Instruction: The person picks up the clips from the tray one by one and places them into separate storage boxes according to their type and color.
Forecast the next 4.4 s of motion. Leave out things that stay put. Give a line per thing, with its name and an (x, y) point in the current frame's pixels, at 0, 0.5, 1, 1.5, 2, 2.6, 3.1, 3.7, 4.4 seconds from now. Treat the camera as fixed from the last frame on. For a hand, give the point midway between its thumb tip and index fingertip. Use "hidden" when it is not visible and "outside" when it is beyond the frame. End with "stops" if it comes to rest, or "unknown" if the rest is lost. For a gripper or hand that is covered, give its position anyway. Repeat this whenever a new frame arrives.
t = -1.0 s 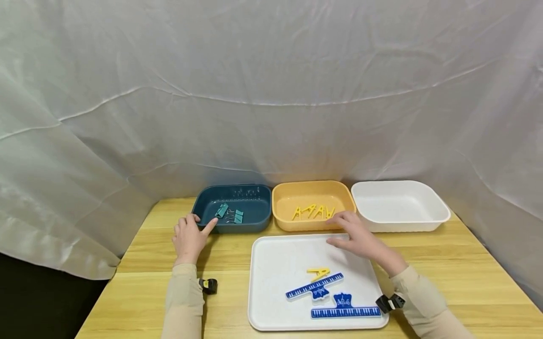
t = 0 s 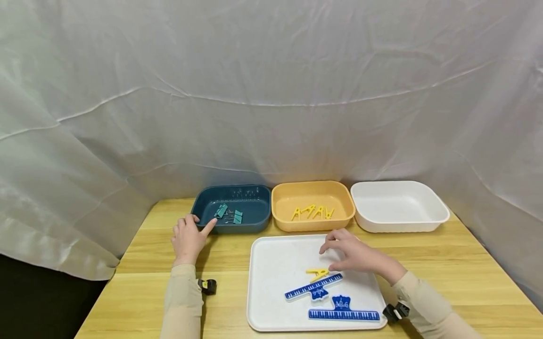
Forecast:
yellow clothespin: (319, 273) (319, 273) (318, 272) (320, 270) (321, 265) (324, 254) (327, 246) (325, 237) (320, 231)
right hand: (326, 261) (325, 268) (325, 272) (327, 269) (329, 264) (333, 254) (335, 246) (334, 238) (328, 232)

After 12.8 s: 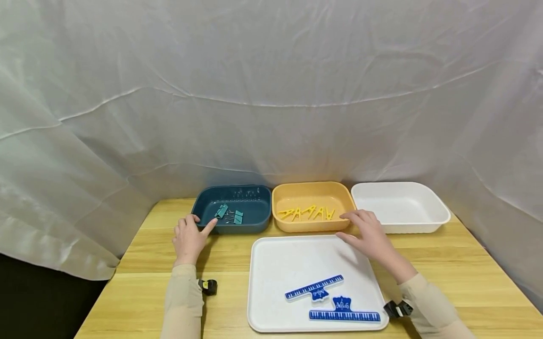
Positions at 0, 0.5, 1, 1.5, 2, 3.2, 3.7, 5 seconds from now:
blue piano-pattern music clip: (344, 313) (344, 313) (344, 313) (344, 313) (344, 313) (344, 311) (345, 308) (350, 297)
blue piano-pattern music clip: (315, 289) (315, 289) (315, 289) (315, 289) (315, 289) (314, 288) (314, 284) (315, 270)
right hand: (341, 225) (345, 237) (342, 261) (341, 284) (345, 298) (342, 303) (346, 300) (354, 291)

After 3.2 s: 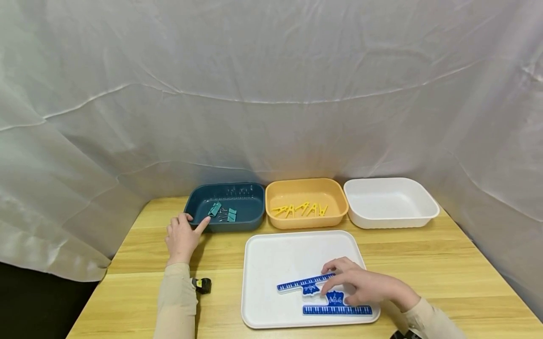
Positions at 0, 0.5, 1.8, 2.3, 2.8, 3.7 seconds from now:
blue piano-pattern music clip: (337, 306) (338, 303) (342, 292) (349, 287) (355, 274) (362, 252)
blue piano-pattern music clip: (308, 283) (308, 280) (309, 267) stops
right hand: (335, 297) (339, 295) (346, 286) (352, 281) (357, 268) (367, 248)

